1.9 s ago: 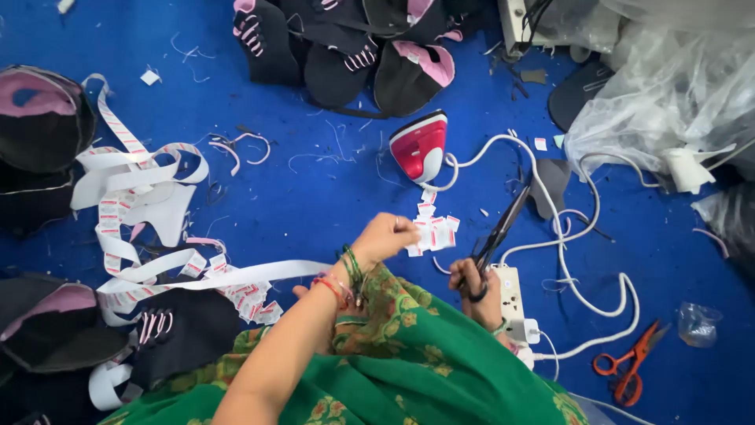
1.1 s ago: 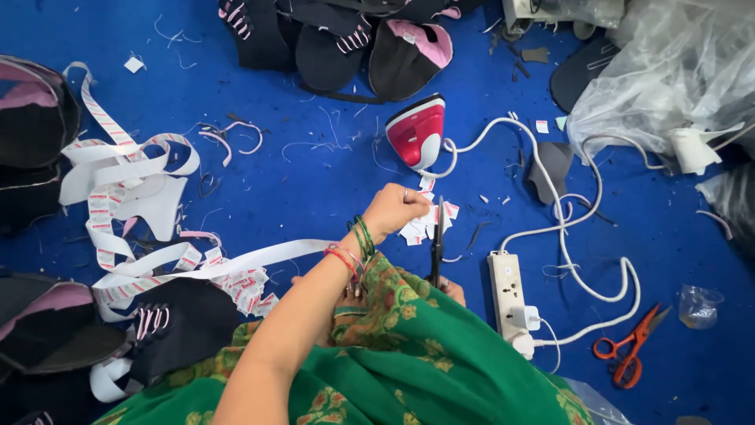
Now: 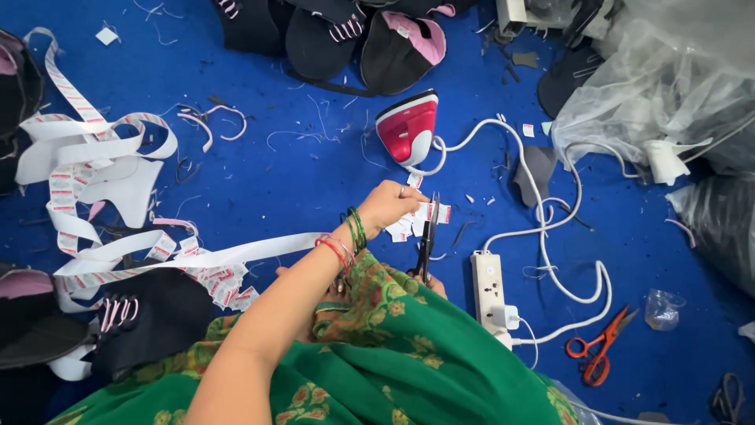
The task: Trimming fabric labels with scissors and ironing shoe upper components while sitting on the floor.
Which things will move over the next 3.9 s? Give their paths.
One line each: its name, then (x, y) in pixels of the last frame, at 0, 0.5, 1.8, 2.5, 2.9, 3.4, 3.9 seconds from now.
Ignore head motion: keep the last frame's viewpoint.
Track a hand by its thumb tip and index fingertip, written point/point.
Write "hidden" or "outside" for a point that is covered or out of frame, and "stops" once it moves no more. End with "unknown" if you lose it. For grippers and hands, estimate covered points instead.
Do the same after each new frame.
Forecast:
black scissors: (427, 242) (482, 229) (492, 229) (424, 237) (472, 238) (424, 247) (445, 240)
left hand: (417, 207)/(427, 203) (424, 254)/(423, 253) (420, 243)/(421, 242) (422, 205)/(423, 202) (424, 262)/(423, 261) (415, 205)/(417, 204) (419, 236)/(420, 234)
right hand: (417, 275)/(411, 277) (449, 251)/(442, 259) (456, 247)/(452, 254) (417, 272)/(407, 275) (439, 259)/(436, 266) (425, 272)/(418, 275) (424, 275)/(429, 284)

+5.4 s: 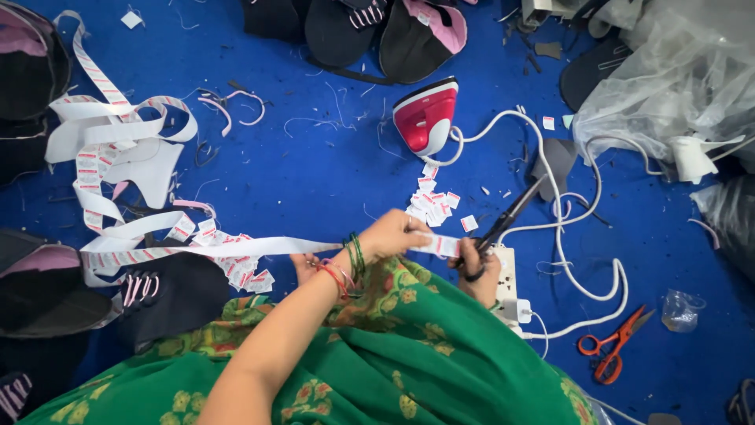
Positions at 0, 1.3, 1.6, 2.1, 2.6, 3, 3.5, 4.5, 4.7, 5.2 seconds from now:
black scissors: (500, 226) (492, 235) (433, 238) (435, 235) (502, 228) (441, 234) (441, 230) (436, 230) (436, 227) (497, 207)
long white printed label strip: (260, 247) (258, 236) (263, 232) (265, 233) (251, 232) (267, 223) (270, 219) (266, 217) (266, 216) (263, 226)
left hand: (429, 241)/(430, 240) (420, 205)/(424, 198) (433, 193)/(432, 189) (436, 202)/(436, 198) (421, 198)/(424, 195) (430, 190)/(441, 186) (430, 192)/(443, 188) (439, 188)/(437, 183) (440, 190)/(438, 187) (433, 219)/(436, 218)
right hand: (463, 242)/(458, 248) (479, 246)/(464, 251) (457, 258)/(448, 261) (435, 272)/(433, 271) (489, 246)/(469, 250) (458, 257)/(446, 261) (443, 264)/(434, 268) (429, 262)/(423, 264) (423, 271)/(421, 266) (460, 228)/(457, 233)

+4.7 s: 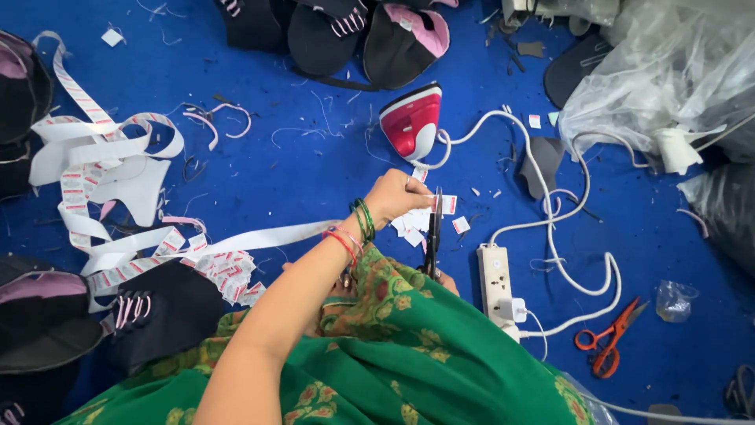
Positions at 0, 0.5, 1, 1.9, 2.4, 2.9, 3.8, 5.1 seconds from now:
black scissors: (432, 236) (489, 216) (431, 236) (448, 237) (430, 233) (493, 230) (445, 235) (456, 236)
long white printed label strip: (260, 238) (257, 248) (256, 237) (252, 241) (251, 253) (239, 258) (237, 267) (211, 284)
left hand: (431, 203)/(430, 200) (427, 231)/(430, 230) (428, 198)/(426, 194) (419, 193)/(421, 188) (428, 202)/(428, 200) (428, 249)/(427, 246) (439, 200)/(445, 198) (427, 206)/(427, 203)
right hand: (422, 281)/(420, 276) (454, 238)/(452, 243) (427, 272)/(415, 277) (448, 259)/(428, 267) (418, 270)/(410, 275) (460, 244)/(458, 248) (438, 272)/(424, 274) (441, 263)/(434, 271)

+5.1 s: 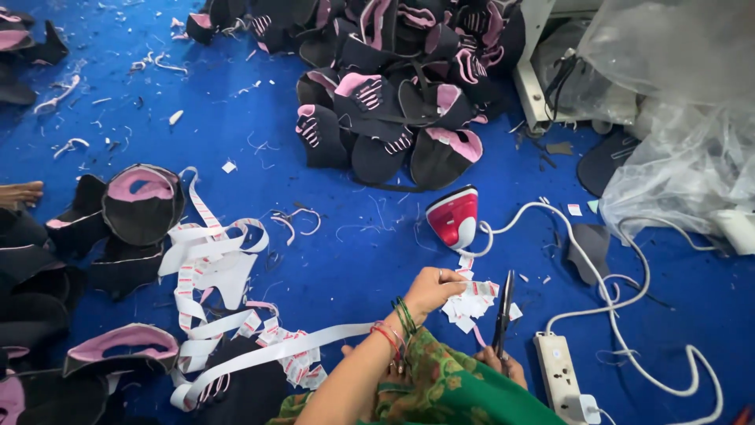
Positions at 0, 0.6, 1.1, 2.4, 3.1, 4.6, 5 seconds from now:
black scissors: (501, 321) (489, 322) (483, 324) (467, 335) (474, 333) (481, 331) (509, 319)
long white printed label strip: (277, 351) (295, 339) (295, 342) (286, 346) (288, 347) (288, 345) (286, 355)
right hand: (488, 349)/(482, 357) (491, 355)/(476, 355) (469, 363)/(471, 374) (455, 388)/(455, 381) (476, 367)/(463, 372) (468, 368)/(469, 375) (506, 341)/(485, 345)

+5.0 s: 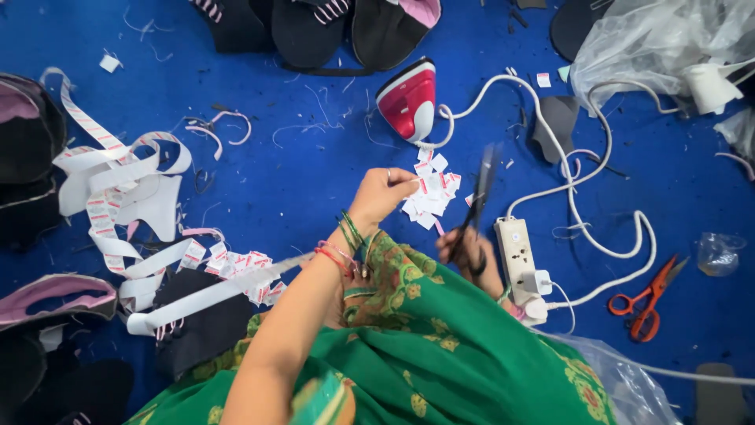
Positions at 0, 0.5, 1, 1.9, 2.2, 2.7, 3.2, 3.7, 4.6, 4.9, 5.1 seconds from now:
black scissors: (474, 210) (436, 219) (477, 218) (503, 204) (441, 220) (451, 214) (461, 220) (440, 223) (439, 227) (438, 219) (452, 209)
long white printed label strip: (236, 284) (233, 276) (232, 277) (235, 275) (234, 269) (227, 262) (235, 256) (234, 258) (238, 261) (235, 258) (216, 265)
left hand: (418, 187)/(420, 186) (420, 183)/(419, 180) (418, 192)/(419, 190) (424, 231)/(428, 226) (416, 176)/(420, 171) (421, 194)/(420, 190) (417, 177)/(421, 170) (418, 184)/(421, 181) (413, 184)/(415, 184) (418, 189)/(417, 186) (413, 209)/(412, 204)
right hand: (471, 233)/(450, 239) (429, 267)/(430, 267) (475, 237)/(454, 245) (472, 224)/(465, 229) (449, 241)/(437, 246) (437, 253)/(435, 257) (472, 248)/(448, 254) (438, 262)/(434, 259) (445, 246)/(440, 246) (433, 269)/(434, 259) (441, 249)/(440, 245)

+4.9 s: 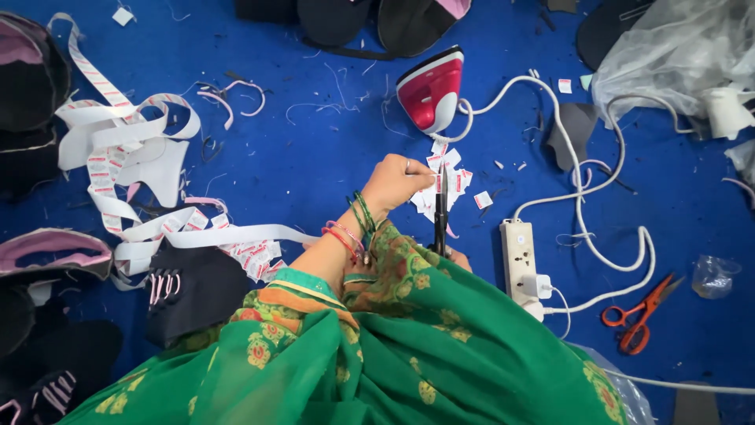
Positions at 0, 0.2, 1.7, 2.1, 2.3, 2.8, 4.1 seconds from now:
black scissors: (440, 213) (456, 204) (501, 201) (445, 219) (440, 216) (517, 195) (469, 214)
long white printed label strip: (239, 234) (218, 239) (251, 224) (258, 220) (256, 222) (264, 221) (271, 216)
left hand: (431, 180)/(430, 177) (424, 200)/(423, 195) (443, 224)/(443, 220) (436, 178)/(434, 176) (435, 181)/(431, 177) (435, 206)/(437, 205) (430, 169)/(431, 166)
right hand: (432, 262)/(433, 251) (441, 243)/(440, 239) (463, 231)/(459, 235) (442, 243)/(437, 248) (438, 258)/(434, 254) (478, 219)/(474, 227) (465, 239)/(454, 240)

